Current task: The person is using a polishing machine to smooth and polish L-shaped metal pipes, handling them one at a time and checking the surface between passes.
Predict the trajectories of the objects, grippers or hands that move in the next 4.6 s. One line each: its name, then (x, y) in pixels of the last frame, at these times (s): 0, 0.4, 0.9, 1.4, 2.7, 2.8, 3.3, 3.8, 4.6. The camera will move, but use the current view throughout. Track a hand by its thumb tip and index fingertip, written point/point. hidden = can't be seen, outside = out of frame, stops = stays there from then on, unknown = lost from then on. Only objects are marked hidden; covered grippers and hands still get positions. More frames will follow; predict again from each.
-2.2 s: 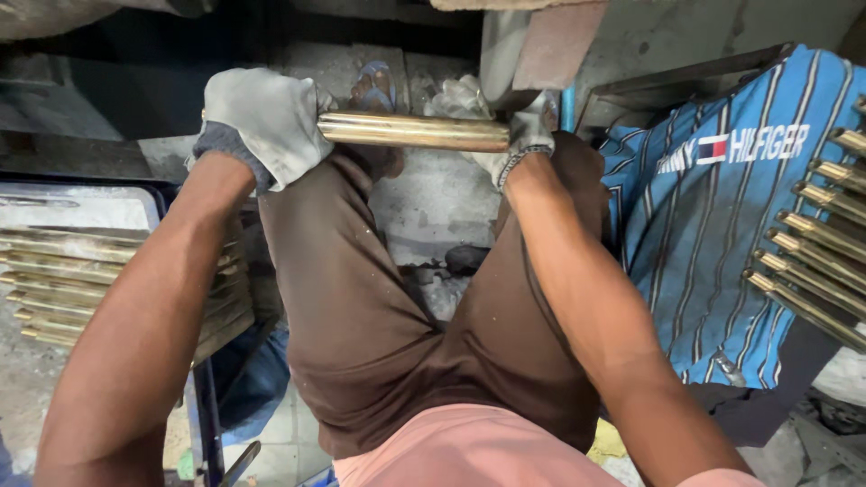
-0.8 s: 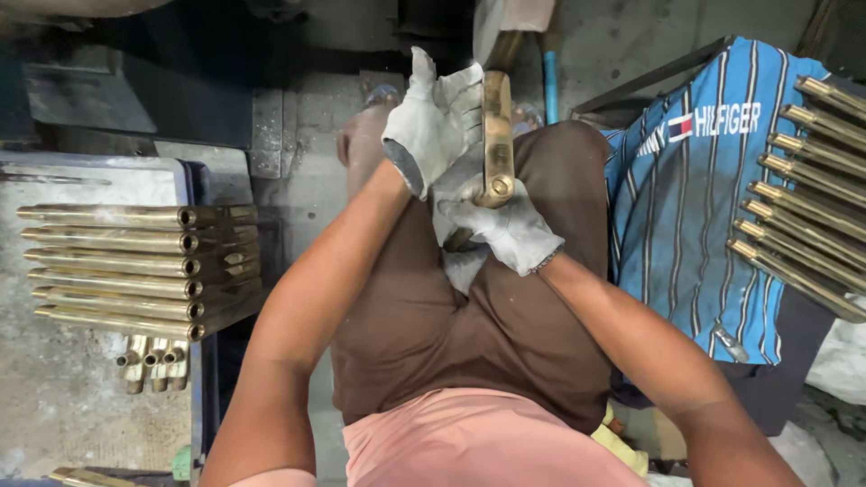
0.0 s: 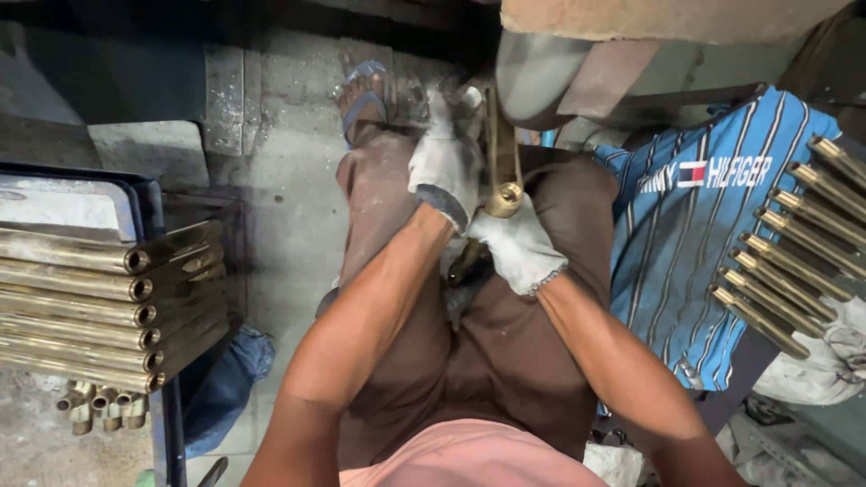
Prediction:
L-shaped brass pipe: (502, 183) (506, 176) (498, 168) (500, 176) (495, 222) (484, 219) (469, 203) (517, 324) (502, 358)
left hand: (445, 102)/(477, 116) (462, 96)/(479, 101) (423, 79)/(473, 73) (425, 80)/(473, 75) (315, 189)/(379, 150) (321, 165)/(382, 126) (352, 106)/(389, 103) (458, 346)/(439, 259) (394, 366)/(431, 339)
right hand: (462, 224)/(463, 210) (466, 217)/(473, 191) (459, 206)/(467, 176) (465, 190)/(473, 157) (473, 188)/(472, 169) (466, 164)/(472, 154) (464, 140)/(469, 136) (610, 305)/(598, 310) (721, 355)/(714, 354)

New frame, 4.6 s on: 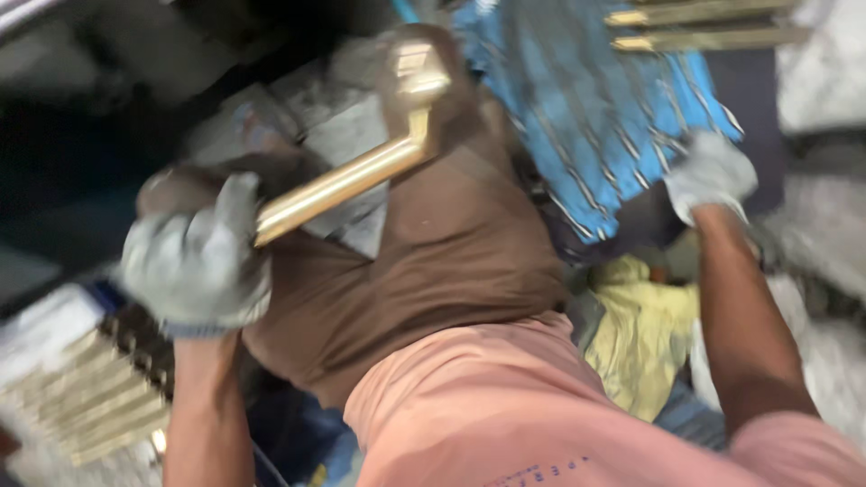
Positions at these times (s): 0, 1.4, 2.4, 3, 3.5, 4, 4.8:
L-shaped brass pipe: (345, 183) (304, 213) (288, 163) (264, 215) (238, 197) (228, 121) (212, 64)
short steel holding tool: (675, 146) (430, 177) (368, 132) hidden hidden hidden (316, 20)
left hand: (237, 222)/(234, 174) (202, 222)/(203, 187) (212, 192)/(210, 199) (149, 214)/(146, 198) (47, 197)/(36, 198) outside outside/(20, 61)
right hand: (698, 129)/(693, 133) (441, 160)/(434, 156) (362, 112)/(375, 122) (384, 193)/(371, 175) (402, 161)/(372, 166) (376, 106)/(352, 66) (332, 19)/(332, 8)

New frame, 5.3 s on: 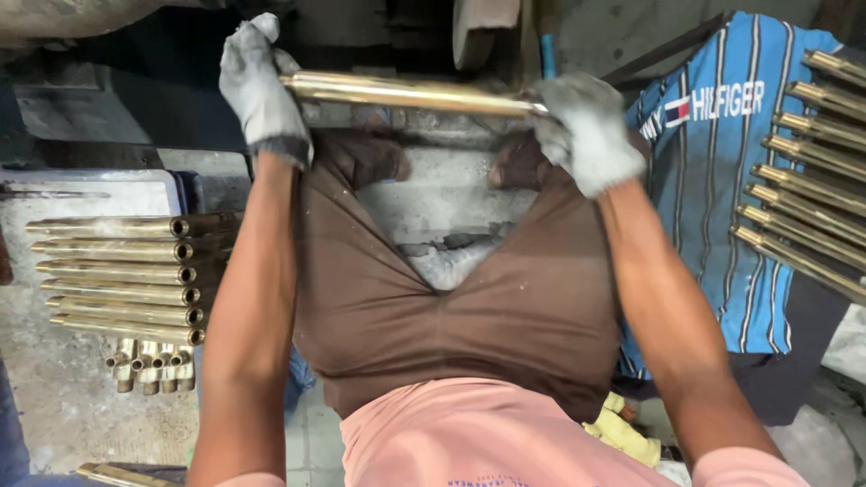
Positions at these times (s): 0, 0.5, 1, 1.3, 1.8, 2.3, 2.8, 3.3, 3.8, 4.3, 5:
L-shaped brass pipe: (413, 95) (517, 169) (583, 102) (588, 97) (592, 141) (554, 104) (478, 95) (544, 90) (430, 93) (576, 90) (507, 93)
short steel holding tool: (540, 108) (654, 214) (693, 200) (717, 192) (756, 179) hidden hidden hidden hidden hidden (613, 102)
left hand: (239, 26)/(263, 25) (354, 85)/(372, 80) (432, 40)/(444, 48) (443, 37)/(447, 40) (403, 64)/(410, 44) (424, 44)/(429, 43) (336, 48)/(349, 51) (398, 29)/(412, 30) (292, 55)/(303, 48) (438, 26)/(442, 30) (372, 37)/(382, 33)
right hand: (550, 92)/(547, 100) (640, 223)/(658, 206) (704, 112)/(718, 107) (713, 103)/(721, 102) (736, 164)/(743, 168) (694, 104)/(702, 103) (580, 96)/(613, 73) (643, 106)/(679, 77) (547, 79)/(566, 63) (679, 97)/(702, 91) (627, 80)/(643, 75)

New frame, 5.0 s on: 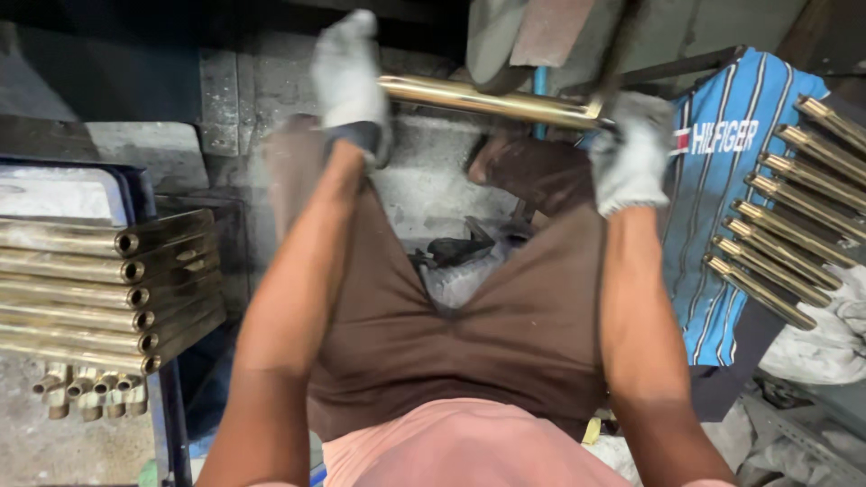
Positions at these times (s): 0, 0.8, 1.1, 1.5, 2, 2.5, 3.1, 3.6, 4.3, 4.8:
L-shaped brass pipe: (501, 104) (556, 121) (554, 120) (570, 120) (536, 113) (555, 112) (516, 103) (515, 165) (555, 118) (586, 119)
short steel holding tool: (606, 124) (667, 144) (665, 140) (679, 140) (639, 128) (661, 134) (621, 112) (657, 190) hidden hidden
left hand: (357, 25)/(369, 21) (416, 39)/(417, 35) (404, 31)/(417, 45) (424, 36)/(422, 36) (383, 32)/(398, 48) (407, 18)/(416, 38) (351, 27)/(383, 57) (356, 89)/(370, 97) (425, 72)/(429, 81) (457, 69)/(459, 65)
right hand: (623, 105)/(639, 102) (677, 114)/(682, 123) (683, 124)/(691, 122) (691, 110)/(696, 116) (661, 105)/(656, 113) (680, 110)/(682, 121) (642, 82)/(631, 91) (643, 191)/(666, 177) (659, 114)/(649, 132) (641, 107)/(636, 115)

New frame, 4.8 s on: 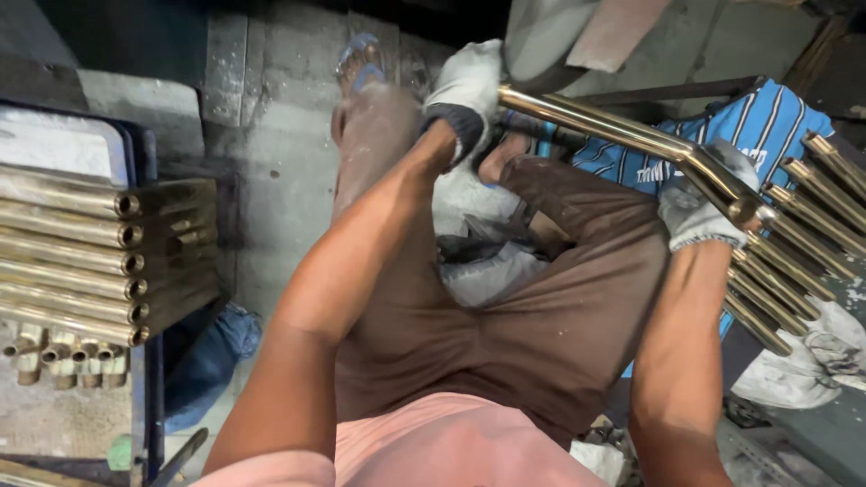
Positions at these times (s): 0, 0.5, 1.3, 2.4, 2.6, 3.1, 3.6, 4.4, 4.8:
L-shaped brass pipe: (616, 129) (493, 176) (503, 129) (430, 123) (464, 125) (435, 114) (559, 138) (529, 134) (484, 120)
short steel holding tool: hidden (628, 186) (635, 168) (553, 148) (583, 155) (565, 144) (666, 181) (632, 165) (594, 150)
left hand: (489, 58)/(491, 53) (312, 105)/(323, 74) (352, 28)/(347, 17) (279, 29)/(278, 23) (310, 24)/(310, 19) (286, 21)/(288, 15) (426, 23)/(424, 24) (384, 30)/(386, 28) (338, 22)/(342, 22)
right hand: (675, 125)/(668, 133) (641, 181)/(655, 164) (614, 168)/(646, 161) (569, 147)/(591, 133) (596, 160)/(621, 144) (584, 146)/(600, 134) (682, 167)/(689, 170) (649, 152)/(658, 151) (621, 132)/(611, 142)

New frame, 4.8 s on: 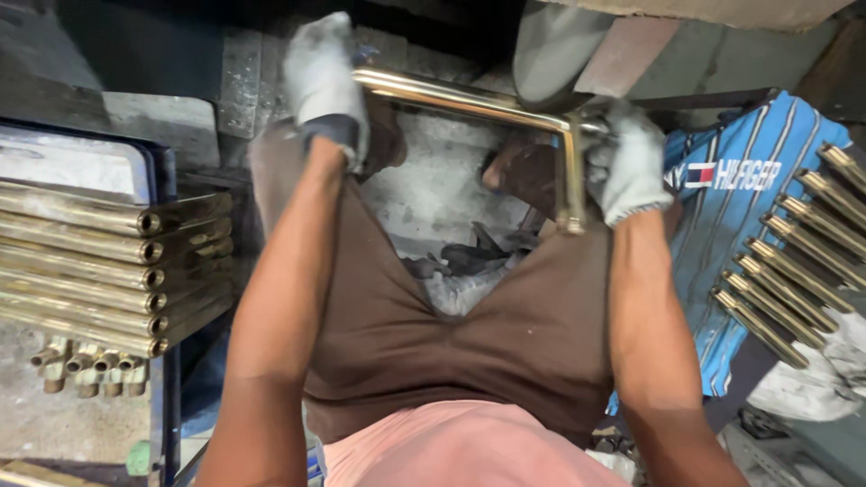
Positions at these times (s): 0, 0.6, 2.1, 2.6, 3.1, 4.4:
L-shaped brass pipe: (480, 104) (439, 92) outside (737, 441) (794, 430) (750, 381)
short steel holding tool: (593, 129) (562, 114) outside (656, 403) (633, 387) (654, 394)
left hand: (336, 18)/(340, 18) (289, 25)/(296, 22) (481, 322)/(494, 289) (641, 322)/(643, 321) (657, 317)/(660, 328) (643, 299)/(639, 311)
right hand: (619, 108)/(609, 119) (584, 94)/(574, 109) outside (680, 413)/(686, 413) (632, 392)/(639, 395) (658, 399)/(662, 403)

